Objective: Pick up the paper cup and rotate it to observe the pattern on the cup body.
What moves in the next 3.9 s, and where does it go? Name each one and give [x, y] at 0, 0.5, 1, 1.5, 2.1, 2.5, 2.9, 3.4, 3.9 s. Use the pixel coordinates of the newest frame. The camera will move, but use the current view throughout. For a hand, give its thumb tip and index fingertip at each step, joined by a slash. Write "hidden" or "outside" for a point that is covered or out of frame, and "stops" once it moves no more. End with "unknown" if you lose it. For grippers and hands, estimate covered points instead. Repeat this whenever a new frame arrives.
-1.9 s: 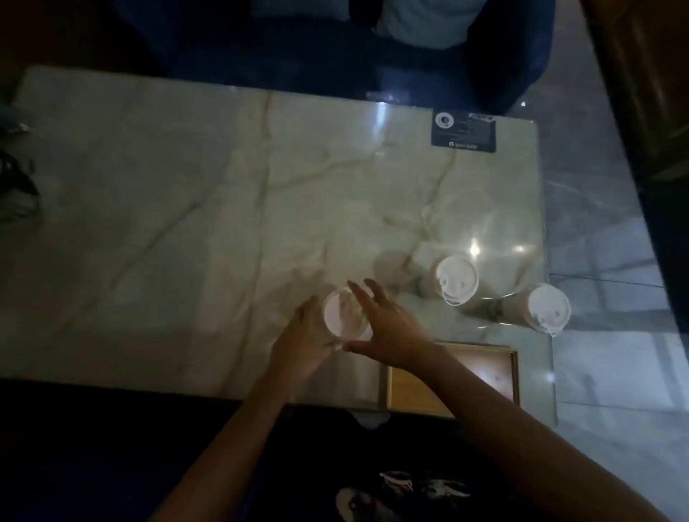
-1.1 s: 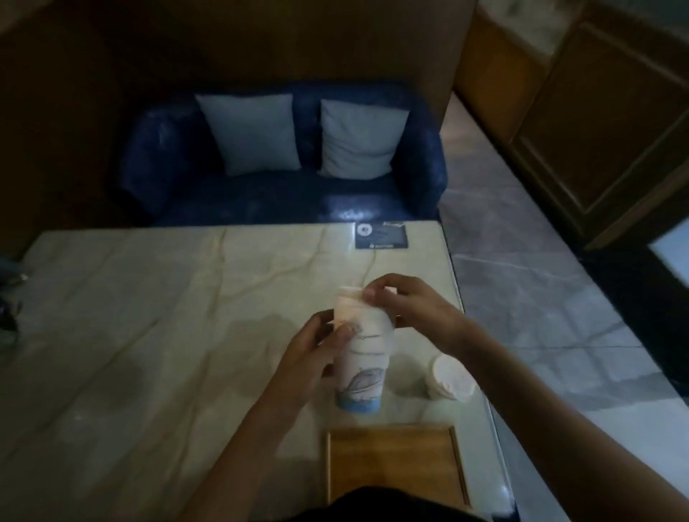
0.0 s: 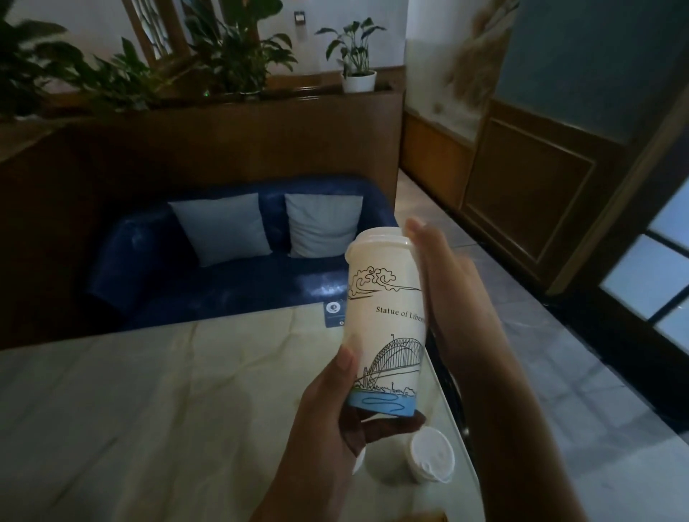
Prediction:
white printed paper cup with lid: [385, 322] [397, 328] [394, 327] [364, 321] [356, 328] [366, 335] [371, 337] [377, 336] [358, 335]
left hand: [369, 372]/[398, 356] [379, 373]/[432, 361] [362, 381]/[396, 355] [353, 378]/[353, 335] [372, 388]/[338, 325] [340, 387]/[360, 355] [335, 377]/[388, 376] [335, 376]/[382, 375] [349, 403]/[350, 353]
right hand: [406, 220]/[382, 272] [435, 222]/[402, 266] [439, 230]/[410, 260] [423, 236]/[391, 240] [393, 248]/[373, 258] [393, 256]/[378, 266] [415, 263]/[381, 263] stops

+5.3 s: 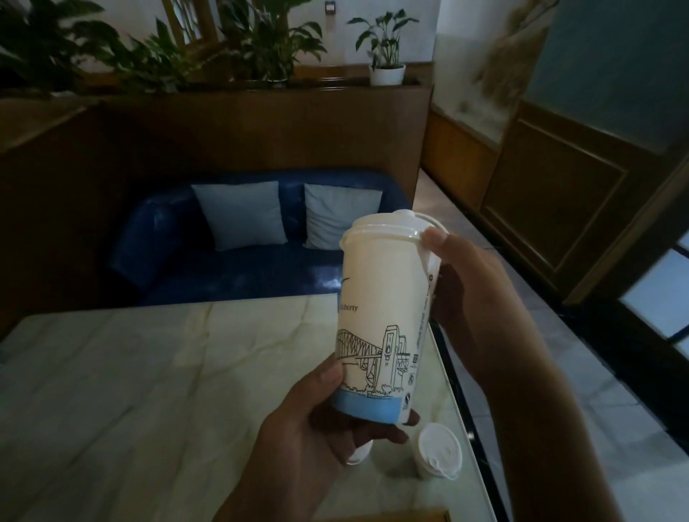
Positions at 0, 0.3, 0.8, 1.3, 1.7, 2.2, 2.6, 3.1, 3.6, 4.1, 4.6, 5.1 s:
white printed paper cup with lid: [384, 317] [390, 321] [397, 330] [376, 335] [388, 342] [391, 343] [404, 344] [337, 337] [316, 295] [344, 323] [375, 340] [392, 350]
left hand: [362, 401]/[401, 365] [368, 388]/[394, 359] [386, 390]/[389, 359] [396, 416]/[354, 339] [419, 438]/[361, 337] [364, 404]/[366, 357] [392, 417]/[373, 355] [276, 343]/[264, 313] [286, 334]/[289, 318] [324, 372]/[314, 338] [389, 428]/[334, 353] [338, 394]/[397, 383]
right hand: [426, 239]/[395, 241] [440, 247]/[400, 238] [449, 255]/[415, 232] [420, 266]/[407, 259] [423, 269]/[406, 262] [430, 263]/[404, 263] [436, 263]/[409, 263] [393, 337]/[379, 289] [332, 359]/[330, 318] [375, 290]/[358, 288] [397, 263]/[380, 275] [432, 269]/[390, 271]

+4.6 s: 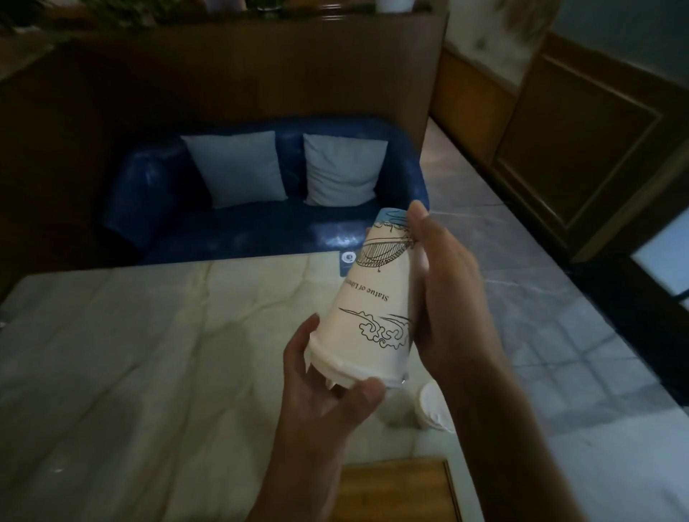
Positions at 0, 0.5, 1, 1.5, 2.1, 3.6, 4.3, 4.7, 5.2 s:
white printed paper cup with lid: [376, 300] [396, 312] [405, 318] [389, 310] [406, 317] [396, 306] [409, 313] [414, 317] [414, 320]
left hand: [391, 398]/[331, 314] [331, 363]/[400, 347] [368, 388]/[398, 340] [418, 409]/[358, 325] [348, 390]/[385, 346] [392, 424]/[366, 332] [395, 425]/[352, 331] [376, 383]/[426, 358] [370, 361]/[408, 347]
right hand: [404, 211]/[383, 226] [446, 217]/[395, 220] [461, 221]/[407, 232] [450, 217]/[395, 235] [464, 210]/[392, 230] [451, 203]/[398, 212] [469, 209]/[403, 236] [469, 215]/[396, 237] [468, 218]/[399, 237]

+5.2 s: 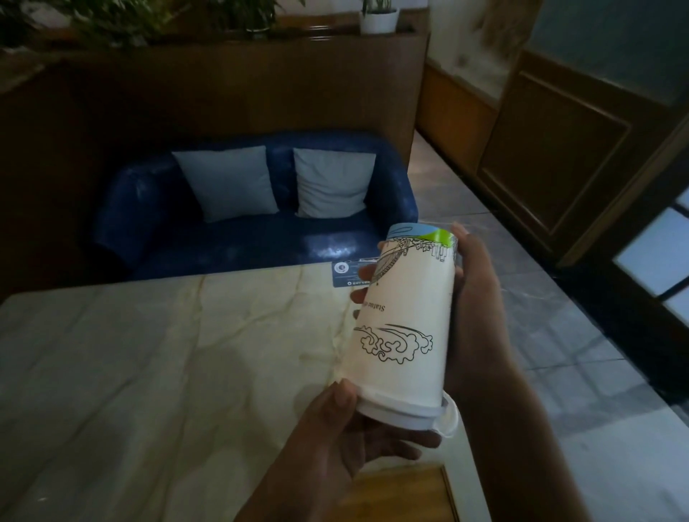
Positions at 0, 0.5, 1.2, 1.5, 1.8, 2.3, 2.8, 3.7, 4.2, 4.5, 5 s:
white printed paper cup with lid: [405, 325] [395, 322] [388, 322] [395, 322] [399, 327] [393, 328] [310, 366] [298, 422] [314, 436] [317, 441] [337, 435]
left hand: [365, 366]/[400, 352] [373, 393]/[374, 353] [434, 443]/[351, 347] [394, 447]/[373, 352] [373, 415]/[380, 353] [371, 431]/[379, 355] [250, 354]/[254, 320] [285, 378]/[266, 328] [278, 363]/[306, 345] [297, 389]/[291, 339] [309, 372]/[368, 370]
right hand: [452, 229]/[388, 248] [459, 233]/[397, 252] [432, 217]/[378, 252] [445, 222]/[382, 245] [448, 219]/[385, 242] [444, 230]/[385, 240] [346, 375]/[347, 352] [337, 358]/[327, 332] [356, 342]/[331, 340] [363, 344]/[336, 349] [383, 332]/[353, 342]

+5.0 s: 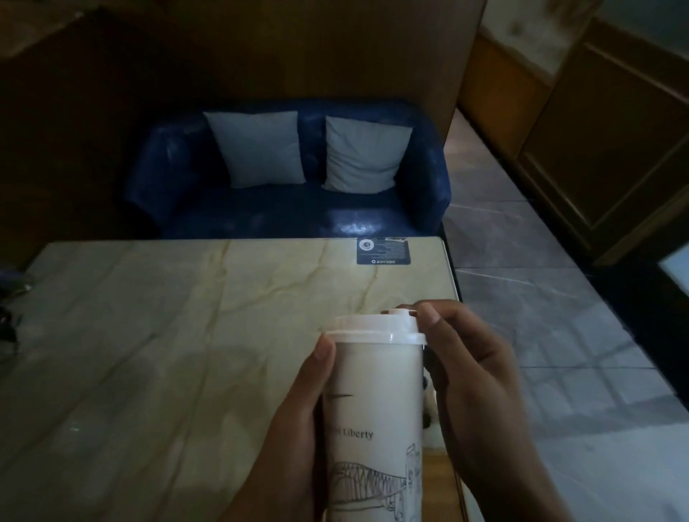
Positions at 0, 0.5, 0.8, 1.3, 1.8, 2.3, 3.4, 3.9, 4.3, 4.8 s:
white printed paper cup with lid: [374, 420] [353, 420] [346, 409] [338, 369] [323, 365] [332, 346] [353, 363] [362, 387] [356, 434] [349, 486]
left hand: [350, 350]/[404, 353] [361, 380]/[363, 327] [385, 425]/[348, 320] [414, 424]/[342, 296] [383, 429]/[350, 302] [367, 399]/[335, 289] [400, 424]/[357, 314] [361, 374]/[359, 336] [347, 426]/[355, 390] [345, 491]/[345, 475]
right hand: [439, 316]/[396, 323] [418, 318]/[391, 311] [418, 315]/[369, 330] [408, 319]/[374, 327] [408, 322]/[377, 340] [439, 305]/[388, 313] [411, 335]/[372, 317] [396, 371]/[369, 340] [374, 420]/[360, 394] [367, 472]/[355, 466]

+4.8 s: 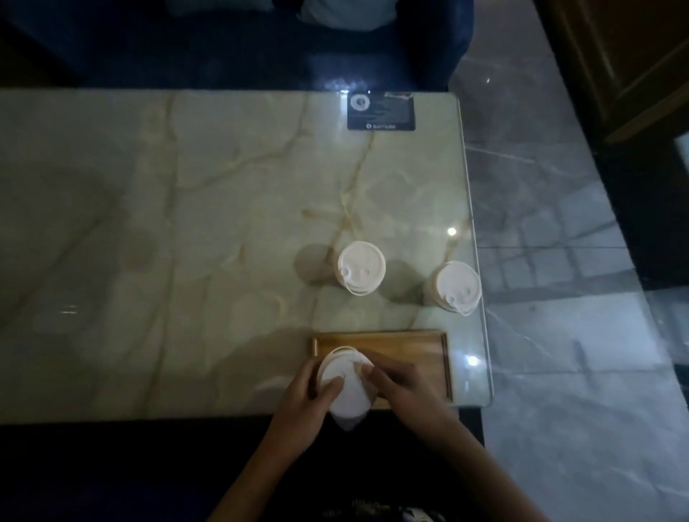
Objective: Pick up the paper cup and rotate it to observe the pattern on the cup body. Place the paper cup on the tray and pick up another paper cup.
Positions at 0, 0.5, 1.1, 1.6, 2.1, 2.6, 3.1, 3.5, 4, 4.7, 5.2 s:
white printed paper cup with lid: [347, 383] [332, 374] [331, 373] [346, 377] stops
white printed paper cup with lid: [358, 268] [358, 268] [358, 268] [352, 267] [377, 220] [593, 179] outside outside [573, 177] [634, 150] [547, 145]
left hand: [341, 380]/[339, 364] [326, 371]/[322, 358] [312, 361]/[313, 352] [329, 315]/[318, 297] [401, 287]/[362, 202] [609, 288]/[512, 164] unknown
right hand: [363, 364]/[349, 356] [348, 361]/[338, 352] [359, 342]/[366, 324] [341, 293]/[352, 244] [396, 156]/[376, 136] unknown

